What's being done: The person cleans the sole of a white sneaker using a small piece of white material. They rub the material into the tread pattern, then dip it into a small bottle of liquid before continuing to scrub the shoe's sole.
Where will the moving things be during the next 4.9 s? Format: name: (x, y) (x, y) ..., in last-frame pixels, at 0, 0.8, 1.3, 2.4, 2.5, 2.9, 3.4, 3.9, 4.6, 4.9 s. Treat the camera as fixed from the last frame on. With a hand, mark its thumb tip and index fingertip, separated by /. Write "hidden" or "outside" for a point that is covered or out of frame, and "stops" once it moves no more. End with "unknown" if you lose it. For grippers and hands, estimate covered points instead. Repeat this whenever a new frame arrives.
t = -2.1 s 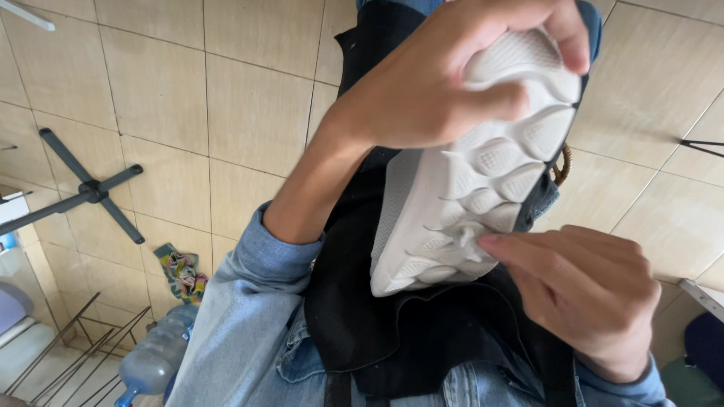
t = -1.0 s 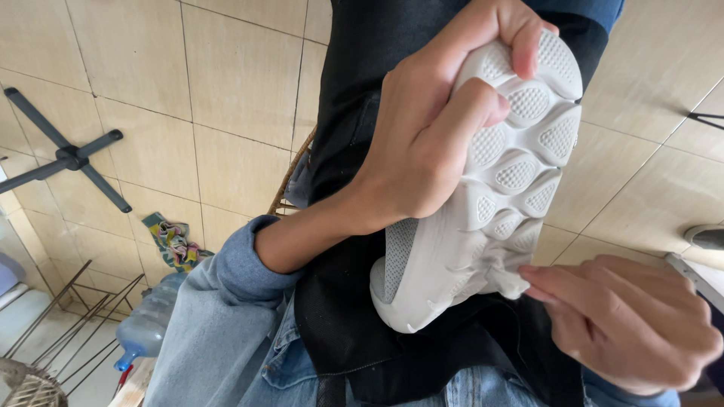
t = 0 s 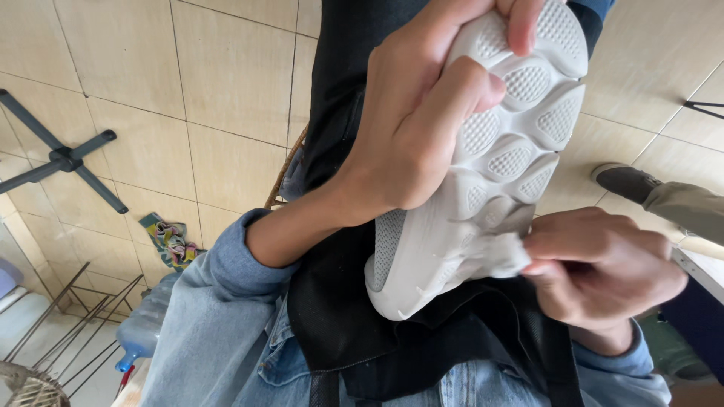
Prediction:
grey slip-on sneaker with white sole: (486, 170) (489, 164) (497, 164) (506, 157) (510, 151) (497, 155) (487, 155) (492, 161) (491, 162) (489, 156)
small white cotton wad: (501, 254) (536, 252) (545, 258) (531, 233) (512, 241) (487, 223) (475, 219) (474, 221) (474, 210) (471, 215)
left hand: (490, 82)/(514, 67) (444, 86)/(469, 53) (466, 86)/(485, 54) (497, 85)/(526, 61) (500, 83)/(530, 59) (488, 80)/(503, 56) (468, 75)/(499, 41) (477, 86)/(511, 43) (471, 87)/(508, 46) (466, 82)/(502, 40)
right hand: (525, 249)/(521, 251) (575, 242)/(567, 259) (587, 259)/(580, 267) (593, 254)/(546, 259) (572, 241)/(535, 245) (538, 214)/(513, 233) (526, 214)/(496, 231) (523, 215)/(502, 229) (524, 201)/(495, 222) (529, 198)/(498, 223)

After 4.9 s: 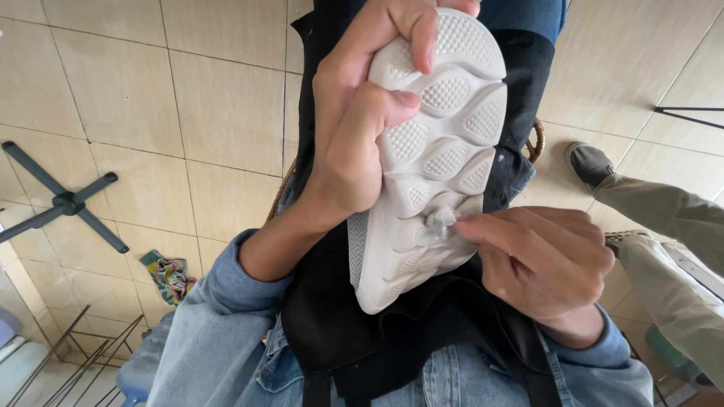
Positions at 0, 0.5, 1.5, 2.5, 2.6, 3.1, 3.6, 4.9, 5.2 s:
grey slip-on sneaker with white sole: (432, 164) (427, 167) (442, 161) (447, 165) (448, 164) (444, 168) (454, 169) (446, 160) (448, 168)
small white cotton wad: (440, 220) (438, 237) (490, 240) (448, 231) (447, 234) (465, 226) (457, 226) (456, 221) (452, 217)
thin metal pick: hidden hidden hidden (475, 238) (478, 241) (484, 234) (490, 228) hidden (520, 247)
left hand: (403, 106)/(430, 71) (402, 114)/(424, 81) (430, 101)/(456, 80) (438, 98)/(455, 83) (436, 100)/(455, 87) (442, 110)/(453, 91) (453, 101)/(466, 87) (437, 90)/(455, 71) (438, 84)/(458, 65)
right hand: (489, 201)/(463, 225) (475, 223)/(457, 237) (546, 224)/(531, 231) (458, 236)/(448, 233) (458, 235)/(437, 235) (470, 216)/(473, 225) (475, 215)/(465, 219) (487, 211)/(467, 218) (467, 213)/(469, 219)

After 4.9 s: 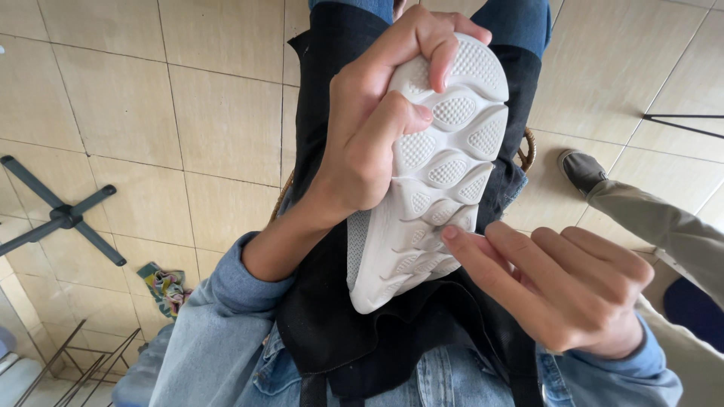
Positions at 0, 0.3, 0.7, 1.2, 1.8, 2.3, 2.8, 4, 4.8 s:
grey slip-on sneaker with white sole: (430, 175) (442, 184) (439, 201) (428, 256) (439, 246) (452, 186) (454, 111) (503, 168) hidden
small white cotton wad: (445, 232) (440, 228) (435, 225) (426, 250) (432, 244) (448, 219) (462, 209) (584, 175) outside
thin metal pick: hidden (505, 255) (495, 245) (490, 273) (493, 265) (493, 231) hidden hidden hidden
left hand: (419, 112)/(436, 94) (421, 107)/(438, 89) (408, 103)/(428, 75) (405, 136)/(422, 102) (408, 126)/(425, 90) (431, 78)/(453, 47) (430, 37)/(453, 11) (531, 122)/outside unknown
right hand: (473, 221)/(455, 228) (454, 224)/(456, 230) (466, 221)/(447, 224) (452, 250)/(440, 253) (458, 246)/(446, 247) (457, 215)/(460, 226) (493, 196)/(468, 210) (593, 185)/(579, 162) outside

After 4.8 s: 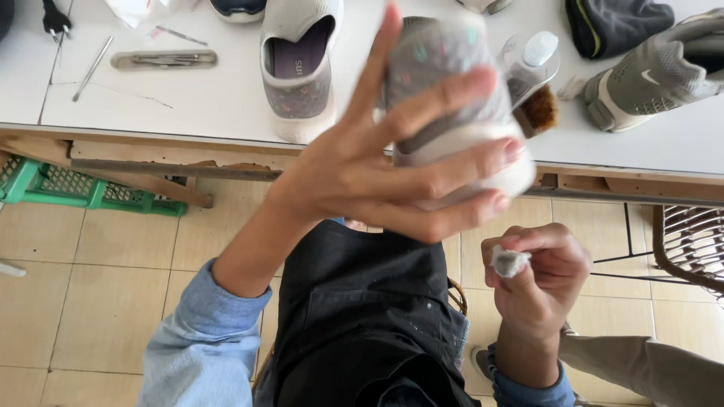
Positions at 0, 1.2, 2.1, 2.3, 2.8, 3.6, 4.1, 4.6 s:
grey slip-on sneaker with white sole: (458, 107) (403, 94) stops
small white cotton wad: (509, 261) (443, 222) (449, 218) (449, 219) (443, 225) (440, 225) (449, 231) (448, 208)
thin metal pick: hidden (491, 239) (473, 207) (485, 235) (469, 286) (467, 220) (456, 222) (478, 237)
left hand: (511, 176)/(505, 196) (444, 230)/(434, 220) (437, 227)/(435, 215) (436, 219)/(434, 206) (433, 227)/(435, 222) (438, 229)/(433, 228) (441, 239)/(434, 238) (431, 218)/(432, 219)
right hand: (514, 261)/(509, 249) (451, 244)/(458, 210) (472, 225)/(458, 214) (450, 225)/(461, 225) (449, 247)/(454, 228) (454, 233)/(452, 227) (445, 238)/(447, 240) (439, 221)/(451, 217)

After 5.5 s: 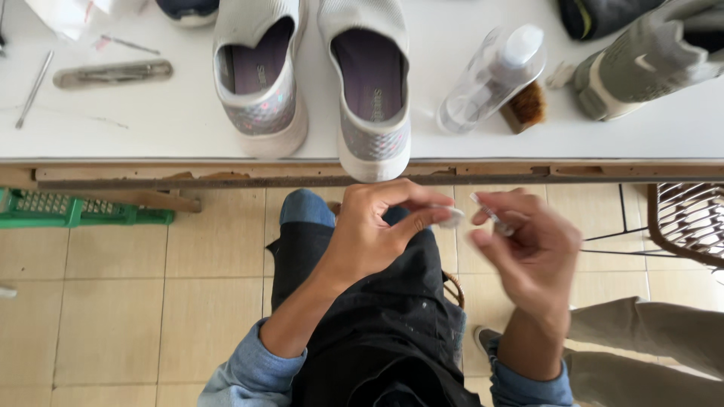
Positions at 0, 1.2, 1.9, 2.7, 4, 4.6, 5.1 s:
small white cotton wad: (450, 216) (513, 99) (504, 108) (522, 130) (446, 214) (443, 213) (425, 231)
clear plastic bottle: (493, 79) (511, 68) (509, 68) (500, 71) (524, 226) (532, 236) (484, 222)
thin metal pick: (489, 211) (547, 60) (551, 55) (584, 89) hidden hidden hidden
left hand: (450, 215)/(451, 205) (513, 99)/(506, 110) (509, 98)/(505, 111) (523, 134)/(529, 119) (450, 225)/(454, 204) (437, 221)/(449, 207) (424, 229)/(428, 221)
right hand: (470, 230)/(479, 200) (564, 61)/(550, 62) (576, 50)/(559, 67) (541, 76)/(568, 65) (469, 211)/(459, 204) (520, 221)/(438, 207) (454, 238)/(497, 190)

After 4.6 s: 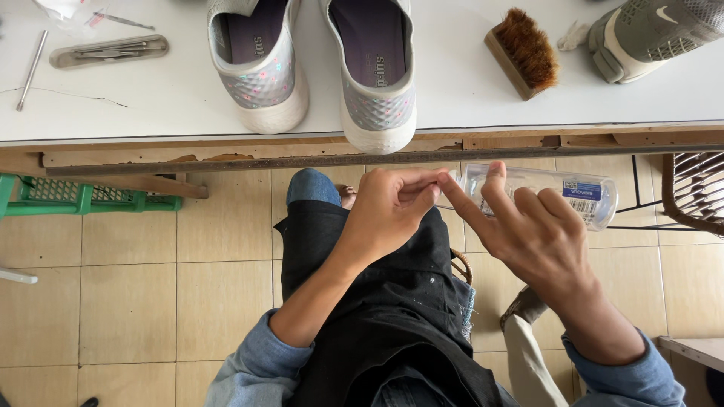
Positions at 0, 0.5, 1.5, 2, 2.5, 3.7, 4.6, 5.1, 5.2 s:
grey slip-on sneaker with white sole: (374, 62) (374, 62) (374, 62) (374, 62) (374, 62) (374, 62) (379, 63) (319, 166) (314, 204)
small white cotton wad: (446, 179) (427, 197) (440, 183) (436, 191) (441, 202) (410, 238) (443, 191) (486, 266) (469, 318)
clear plastic bottle: (537, 196) (487, 185) (493, 50) (486, 46) stops
thin metal pick: hidden hidden (483, 59) (578, 116) (473, 257) hidden hidden hidden hidden
left hand: (439, 187)/(451, 173) (426, 194)/(430, 187) (427, 187)/(429, 175) (419, 192)/(422, 179) (430, 222)/(430, 199) (407, 236)/(411, 223) (375, 120)/(412, 97) (218, 184)/(273, 17) (236, 181)/(289, 95)
right hand: (524, 183)/(440, 171) (457, 205)/(501, 153) (461, 23)/outside (540, 53)/(645, 31) (445, 191)/(457, 200) (410, 229)/(411, 221) (439, 184)/(440, 179) (478, 260)/(484, 256) (467, 310)/(466, 317)

